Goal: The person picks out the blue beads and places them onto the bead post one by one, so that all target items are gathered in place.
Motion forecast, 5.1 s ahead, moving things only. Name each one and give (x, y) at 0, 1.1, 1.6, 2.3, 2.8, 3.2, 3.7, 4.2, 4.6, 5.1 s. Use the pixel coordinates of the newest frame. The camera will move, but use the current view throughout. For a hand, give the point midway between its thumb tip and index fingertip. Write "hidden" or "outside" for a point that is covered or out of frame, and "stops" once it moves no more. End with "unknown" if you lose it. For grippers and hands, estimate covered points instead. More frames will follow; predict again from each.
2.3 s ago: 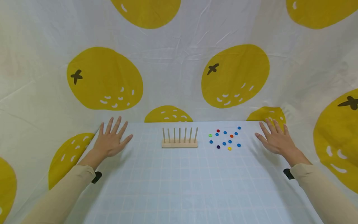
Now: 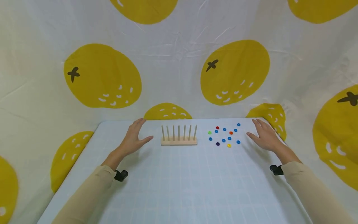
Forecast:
left hand: (148, 129) (160, 136) (163, 138) (164, 141) stops
right hand: (251, 126) (244, 126) (244, 125) (243, 125) (242, 126) (240, 127) (239, 129) (244, 128) (244, 124) (240, 123)

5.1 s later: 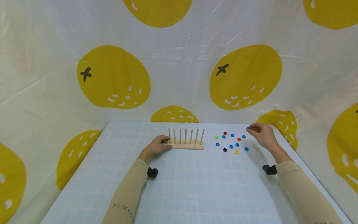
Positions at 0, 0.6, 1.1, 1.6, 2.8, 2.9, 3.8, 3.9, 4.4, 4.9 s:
blue bead: (248, 128) (237, 129) (225, 129) (214, 131) (192, 132) (189, 132) (174, 131) (173, 131) (170, 128) (169, 129)
right hand: (249, 129) (237, 130) (225, 131) (213, 132) (190, 134) (189, 134) (172, 133) (171, 132) (167, 129) (167, 131)

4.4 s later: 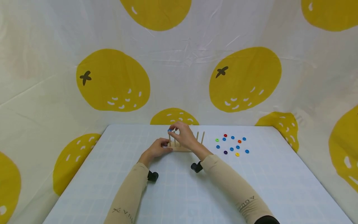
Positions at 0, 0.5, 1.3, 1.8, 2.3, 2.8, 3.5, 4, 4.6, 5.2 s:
blue bead: (169, 130) (169, 131) (169, 137) (170, 145) stops
right hand: (167, 132) (167, 133) (168, 135) (176, 136) (191, 137) (209, 135) (236, 134) (246, 135) (248, 139) (245, 140)

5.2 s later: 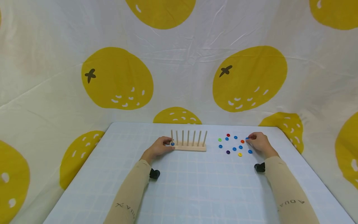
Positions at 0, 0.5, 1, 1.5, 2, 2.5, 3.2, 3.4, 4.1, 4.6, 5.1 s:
blue bead: (247, 138) (247, 139) (247, 135) (243, 134) (235, 134) (225, 135) (214, 136) (211, 137) (201, 137) (193, 138) (187, 138)
right hand: (249, 140) (249, 141) (249, 138) (244, 136) (236, 136) (225, 137) (214, 139) (211, 140) (200, 140) (192, 140) (186, 139)

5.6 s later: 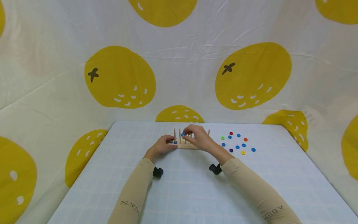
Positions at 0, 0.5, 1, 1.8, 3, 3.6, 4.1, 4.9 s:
blue bead: (183, 134) (178, 129) (175, 127) (175, 130) (175, 141) stops
right hand: (182, 137) (177, 131) (173, 129) (173, 132) (189, 132) (212, 133) (230, 136) (253, 145)

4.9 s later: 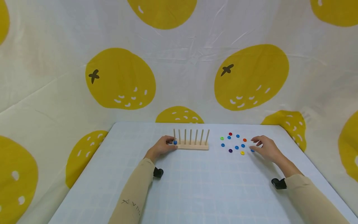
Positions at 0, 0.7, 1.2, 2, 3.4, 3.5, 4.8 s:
blue bead: (252, 151) (252, 151) (253, 149) (250, 145) (215, 135) (213, 135) (191, 130)
right hand: (251, 145) (255, 152) (254, 152) (251, 147) (214, 138) (212, 137) (190, 133)

